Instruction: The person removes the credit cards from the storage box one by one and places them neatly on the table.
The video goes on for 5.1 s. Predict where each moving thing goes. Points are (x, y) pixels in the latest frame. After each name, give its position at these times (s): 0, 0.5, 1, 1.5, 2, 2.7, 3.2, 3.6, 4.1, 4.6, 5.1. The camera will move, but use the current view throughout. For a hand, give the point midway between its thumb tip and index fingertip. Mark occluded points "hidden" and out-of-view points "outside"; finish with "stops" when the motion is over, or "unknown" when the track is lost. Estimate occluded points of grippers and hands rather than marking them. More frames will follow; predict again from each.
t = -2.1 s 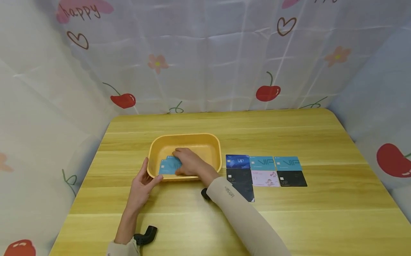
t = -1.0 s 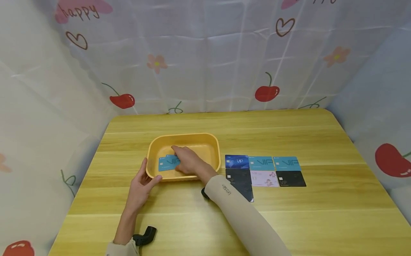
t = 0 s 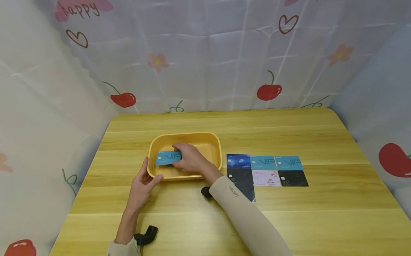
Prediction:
teal VIP card: (168, 158) (168, 157) (175, 158) (181, 160) (201, 163) (224, 169) (239, 179) (258, 189) (271, 194) stops
right hand: (174, 155) (175, 154) (181, 156) (189, 160) (208, 163) (231, 170) (247, 180) (265, 190) (278, 194) (276, 195) (275, 195)

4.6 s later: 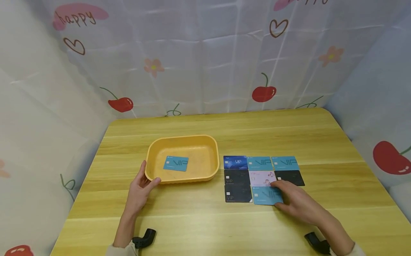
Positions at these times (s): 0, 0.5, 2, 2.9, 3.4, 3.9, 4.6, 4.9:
right hand: (273, 195) (271, 195) (249, 205) (246, 198) (244, 200) (251, 202) (246, 192) (234, 179)

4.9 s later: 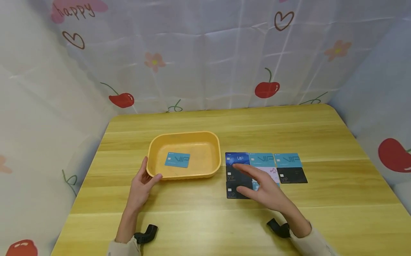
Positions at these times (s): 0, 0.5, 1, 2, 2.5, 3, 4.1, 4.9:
right hand: (237, 177) (210, 163) (189, 155) (174, 157) (176, 158) (175, 157) (172, 156) (176, 159)

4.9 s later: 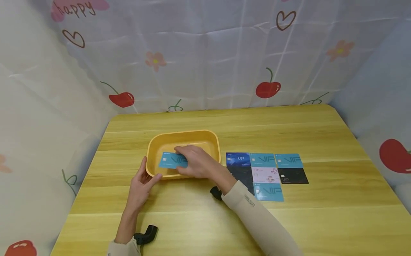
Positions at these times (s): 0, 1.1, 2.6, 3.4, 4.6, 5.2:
teal VIP card: (173, 161) (216, 172) (286, 197) (292, 198) (297, 193) (297, 192)
right hand: (177, 159) (220, 171) (288, 198) (294, 198) (299, 194) (299, 188)

